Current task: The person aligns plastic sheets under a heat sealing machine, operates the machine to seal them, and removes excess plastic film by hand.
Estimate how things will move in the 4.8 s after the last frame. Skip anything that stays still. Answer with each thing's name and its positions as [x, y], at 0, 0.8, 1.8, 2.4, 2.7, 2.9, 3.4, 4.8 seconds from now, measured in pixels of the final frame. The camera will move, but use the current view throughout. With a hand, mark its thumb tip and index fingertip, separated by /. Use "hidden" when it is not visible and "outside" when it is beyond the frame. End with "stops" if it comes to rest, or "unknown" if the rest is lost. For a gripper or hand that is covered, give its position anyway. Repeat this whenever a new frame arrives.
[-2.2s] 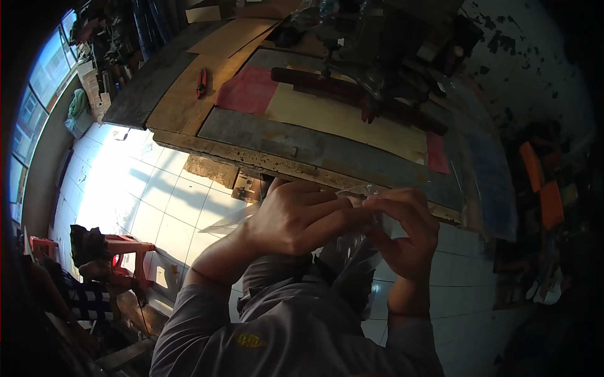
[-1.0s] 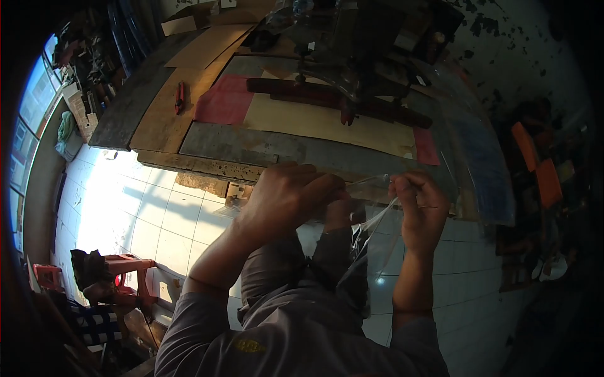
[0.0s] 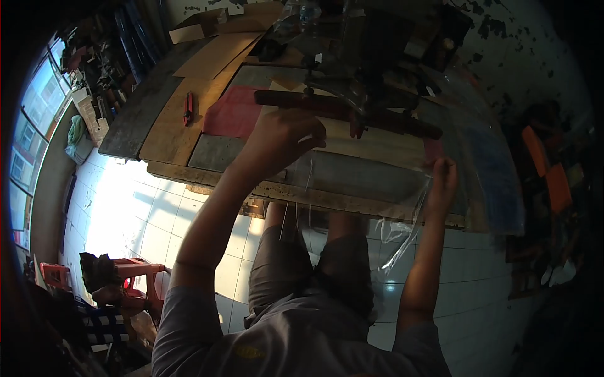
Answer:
left hand: [321, 146]/[316, 138] [309, 158]/[304, 157] [308, 158]/[308, 160] [306, 158]/[304, 159] [310, 160]/[309, 159] [309, 159]/[307, 158] [307, 160]/[310, 157] [302, 154]/[305, 143]
right hand: [438, 160]/[432, 161] [427, 169]/[424, 172] [426, 174]/[426, 177] stops

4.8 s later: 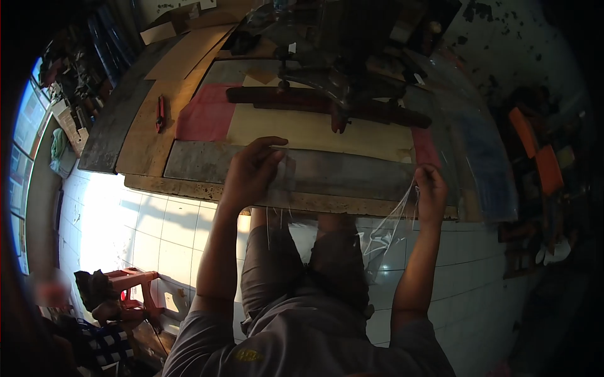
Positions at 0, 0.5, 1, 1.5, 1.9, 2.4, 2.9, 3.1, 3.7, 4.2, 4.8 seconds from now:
clear plastic sheet: [340, 205] [338, 209] [341, 207] [341, 207] [341, 206] [339, 207] [329, 205] [330, 206] [328, 206] [330, 203] [332, 201]
left hand: [279, 156]/[283, 144] [275, 151]/[279, 144] [275, 152]/[278, 145] [274, 152]/[276, 144] [275, 153]/[276, 145] [277, 152]/[278, 146] [263, 142]/[264, 142] stops
right hand: [418, 170]/[415, 170] [415, 185]/[415, 175] [419, 187]/[425, 190] [426, 183]/[428, 184] [427, 181]/[428, 172] [424, 176]/[422, 173] [416, 169]/[413, 167] [417, 169]/[414, 167] [408, 187]/[404, 176] [413, 186]/[417, 188] [421, 179]/[421, 175]

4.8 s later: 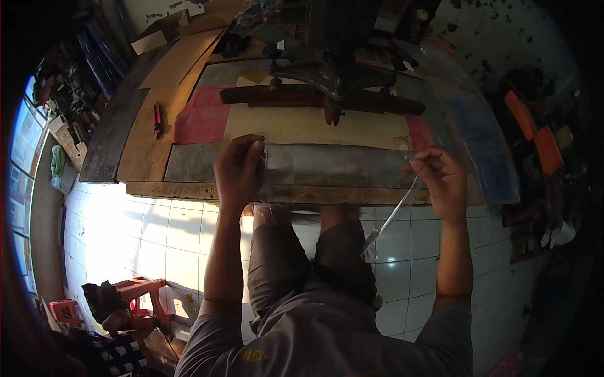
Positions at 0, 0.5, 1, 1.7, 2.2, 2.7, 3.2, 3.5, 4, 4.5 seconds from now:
clear plastic sheet: [330, 190] [331, 191] [331, 192] [334, 219] [331, 218] [327, 174] [334, 163] [334, 158] [331, 162] [325, 164]
left hand: [258, 143]/[260, 140] [258, 144]/[260, 141] [258, 144]/[259, 140] [263, 185]/[263, 183] [260, 173]/[257, 169] [272, 119]/[269, 117] [273, 122]/[274, 116] stops
right hand: [417, 162]/[416, 159] [415, 160]/[412, 157] [417, 165]/[413, 166] [411, 187]/[408, 183] [419, 180]/[418, 176] [382, 125]/[385, 122] [388, 125]/[385, 119] [390, 122]/[386, 116] stops

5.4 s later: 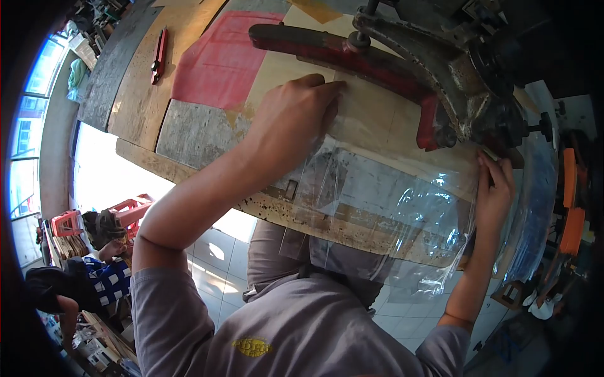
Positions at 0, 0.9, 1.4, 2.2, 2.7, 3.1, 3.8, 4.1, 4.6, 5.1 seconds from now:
clear plastic sheet: [387, 193] [394, 205] [390, 196] [388, 201] [397, 201] [390, 203] [393, 195] [395, 195] [395, 195] [397, 182]
left hand: [330, 102]/[343, 87] [336, 116]/[343, 103] unknown
right hand: [485, 164]/[484, 151] [487, 184]/[490, 171] [481, 248]/[489, 236] [479, 252]/[487, 242] [482, 257]/[490, 245] [484, 262]/[489, 247] [485, 262]/[486, 248] [484, 263]/[484, 248] [484, 262]/[483, 248] [487, 246]/[490, 234]

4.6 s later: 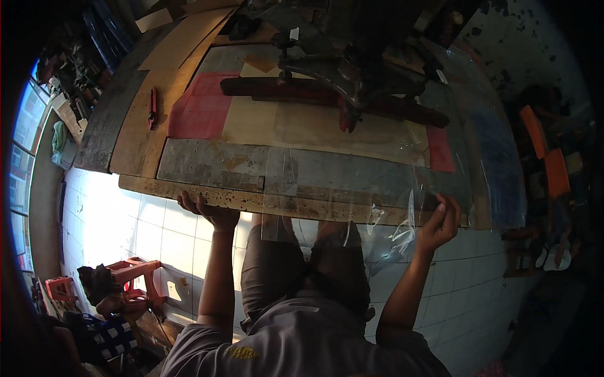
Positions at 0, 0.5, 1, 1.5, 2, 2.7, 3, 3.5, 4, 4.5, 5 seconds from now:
clear plastic sheet: [344, 179] [344, 171] [349, 162] [358, 208] [342, 189] [335, 185] [335, 186] [336, 194] [336, 195] [336, 208] [332, 210]
left hand: [238, 189]/[199, 194] [231, 192]/[200, 193] [219, 204]/[203, 193] [282, 179]/[259, 134] [267, 162]/[280, 159] [261, 156]/[271, 160] [260, 153]/[269, 163] [265, 155]/[272, 166] [266, 156]/[271, 169] [266, 165]/[254, 134] [267, 170]/[262, 134]
right hand: [445, 204]/[440, 195] [440, 190]/[440, 181] [417, 134]/[420, 136] [467, 193]/[464, 185] [452, 175]/[447, 171] [443, 179]/[439, 176] [442, 180]/[439, 175] [434, 182]/[436, 170] [430, 184]/[431, 168] [428, 179]/[431, 164] [428, 179]/[430, 164]

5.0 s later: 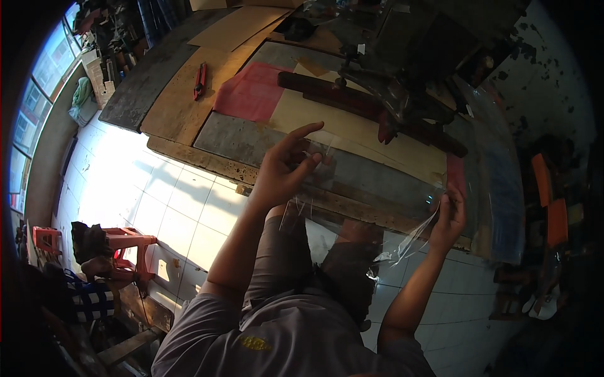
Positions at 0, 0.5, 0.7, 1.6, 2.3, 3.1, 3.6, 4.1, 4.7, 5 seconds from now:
clear plastic sheet: [363, 207] [367, 208] [387, 202] [438, 297] [374, 283] [403, 309] [409, 313] [425, 311] [435, 311] [431, 308]
left hand: [317, 158]/[318, 126] [318, 156]/[313, 121] [322, 171]/[310, 128] [370, 299]/[387, 305] [351, 271]/[383, 260] [378, 285]/[389, 298] [413, 302]/[429, 293] [393, 285]/[400, 274] [375, 244]/[378, 227] [379, 247]/[372, 242]
right hand: [446, 196]/[449, 184] [451, 196]/[453, 186] [478, 220]/[480, 209] [491, 318]/[519, 307] [483, 286]/[496, 273] [440, 345]/[443, 303] [414, 301]/[437, 278] [473, 302]/[480, 294] [528, 292]/[525, 283] [527, 275]/[523, 267]

